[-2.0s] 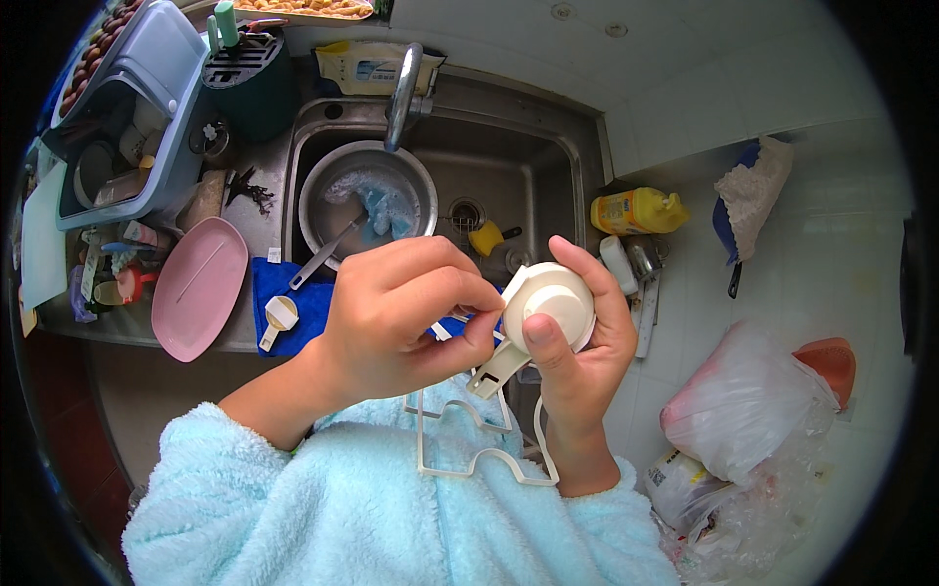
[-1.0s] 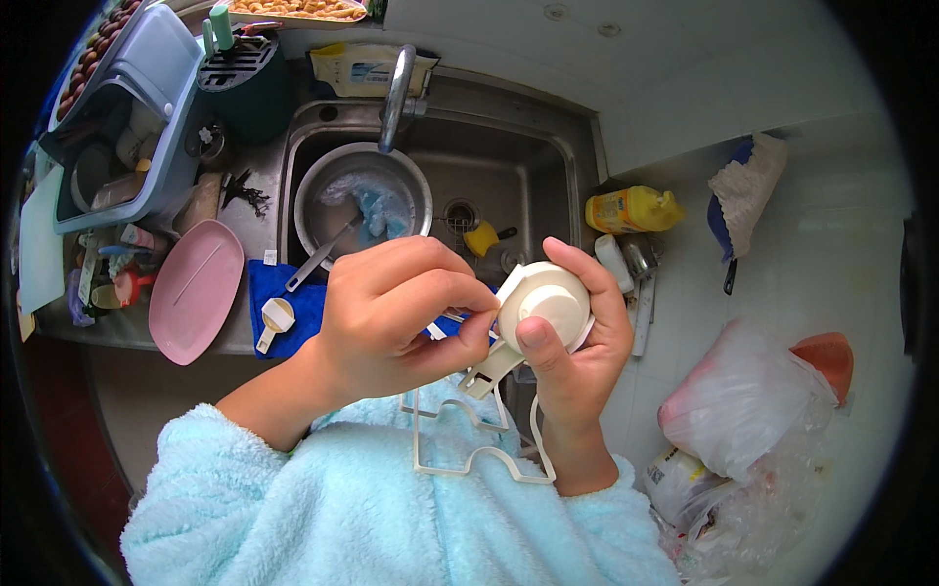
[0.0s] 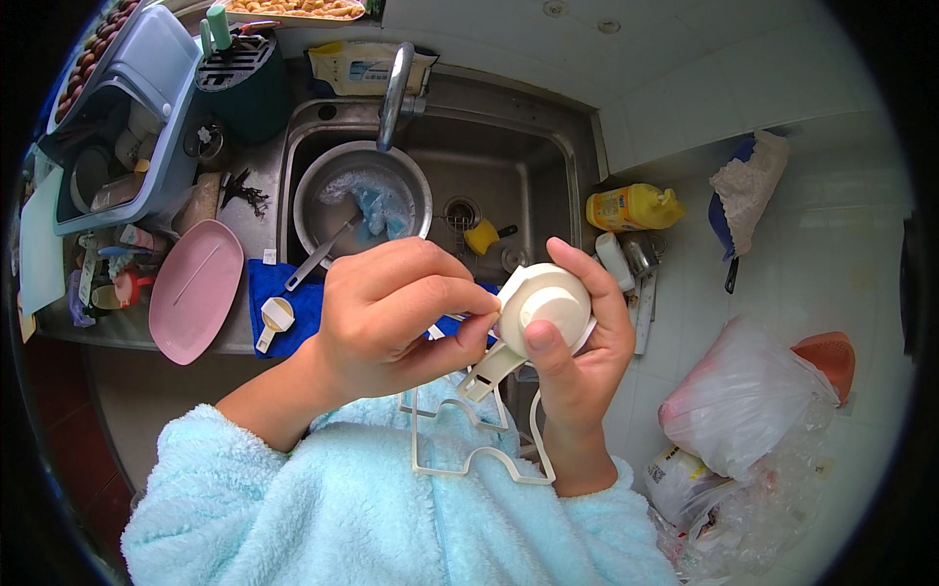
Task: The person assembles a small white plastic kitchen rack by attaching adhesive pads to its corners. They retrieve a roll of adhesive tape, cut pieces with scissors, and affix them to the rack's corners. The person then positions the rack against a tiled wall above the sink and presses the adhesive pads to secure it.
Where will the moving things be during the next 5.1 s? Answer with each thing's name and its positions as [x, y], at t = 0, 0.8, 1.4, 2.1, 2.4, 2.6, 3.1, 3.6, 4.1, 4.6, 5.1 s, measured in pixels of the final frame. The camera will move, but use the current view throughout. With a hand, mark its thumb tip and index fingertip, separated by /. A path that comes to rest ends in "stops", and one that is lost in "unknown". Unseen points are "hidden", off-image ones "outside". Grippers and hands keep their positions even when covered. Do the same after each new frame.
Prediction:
cream suction mount with white adhesive strip: [543, 312] [537, 316] [532, 326] [545, 321] [548, 320] [547, 321] [550, 329] [547, 336] stops
left hand: [487, 324]/[486, 305] [470, 316]/[470, 307] [475, 316]/[477, 315] [464, 306]/[473, 307] [486, 325]/[494, 310] [489, 328]/[497, 310] [495, 332]/[501, 319] [498, 341]/[504, 328] [493, 336]/[497, 324] [490, 337]/[493, 322] [495, 343]/[497, 320]
right hand: [521, 332]/[556, 246] [509, 341]/[546, 251] [532, 343]/[541, 259] [562, 331]/[556, 258] [549, 337]/[563, 261] [544, 341]/[558, 259] [537, 349]/[554, 281] [532, 354]/[554, 289] [538, 353]/[548, 296] [525, 359]/[538, 306] [545, 352]/[558, 295]

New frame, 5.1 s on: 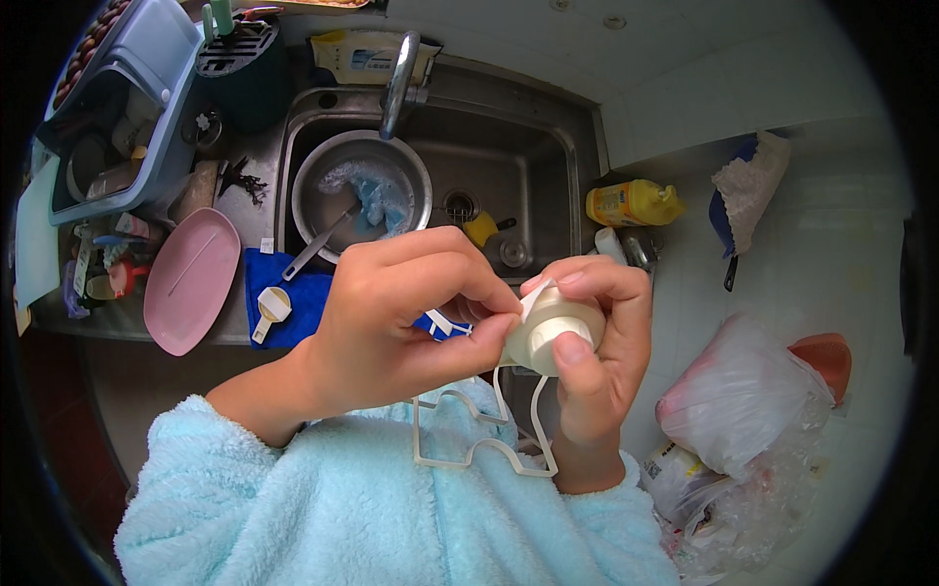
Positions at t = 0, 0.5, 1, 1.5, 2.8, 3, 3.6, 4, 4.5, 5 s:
cream suction mount with white adhesive strip: [555, 331] [549, 326] [547, 328] [555, 329] [537, 333] [537, 338] [537, 345] [545, 351] [540, 348] [535, 350]
left hand: [502, 334]/[506, 310] [501, 319]/[495, 304] [497, 314]/[490, 306] [502, 319]/[500, 310] [483, 318]/[477, 311] [472, 325]/[473, 314] [466, 327]/[478, 320] [467, 336]/[482, 335] [481, 356]/[475, 325] [466, 332]/[464, 324]
right hand: [555, 343]/[568, 286] [535, 339]/[567, 289] [522, 337]/[559, 297] [551, 337]/[587, 289] [516, 337]/[556, 294] [528, 338]/[561, 291] [548, 345]/[560, 299] [573, 346]/[552, 312] [563, 351]/[542, 323] [548, 357]/[534, 327]

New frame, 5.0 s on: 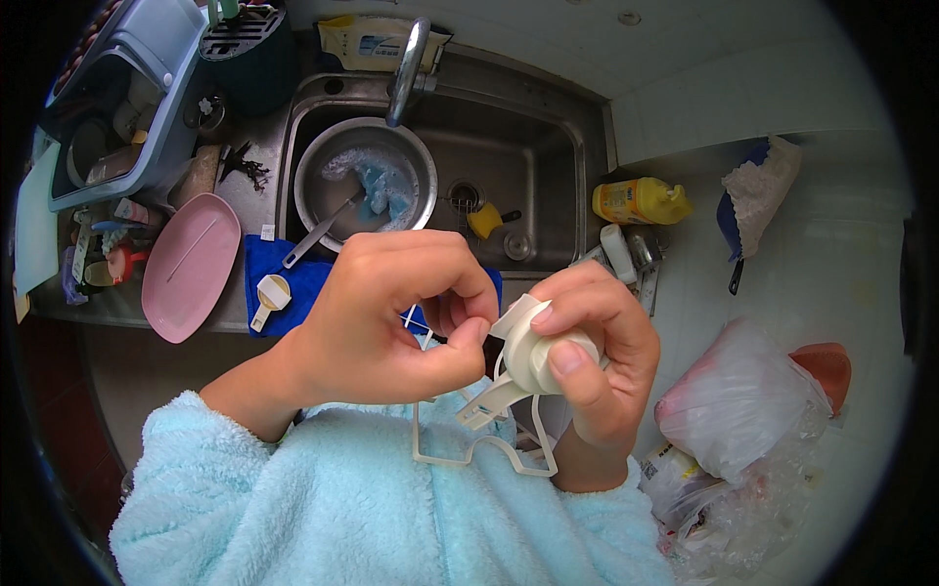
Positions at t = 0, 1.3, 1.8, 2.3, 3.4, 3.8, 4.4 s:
cream suction mount with white adhesive strip: [543, 350] [539, 337] [573, 323] [543, 299] [625, 300] [683, 308] [678, 311]
clear plastic backing film: hidden hidden hidden hidden [530, 251] [506, 227] [429, 236]
left hand: [471, 329]/[469, 321] [494, 340]/[482, 324] [496, 287]/[494, 287] [510, 284]/[504, 281] [458, 211]/[468, 221] [492, 200]/[482, 206] [394, 214]/[391, 214]
right hand: [555, 358]/[542, 327] [538, 373]/[547, 292] [570, 357]/[587, 265] [541, 335]/[559, 249] [636, 369]/[656, 232] [696, 368]/[723, 247] [682, 352]/[702, 269]

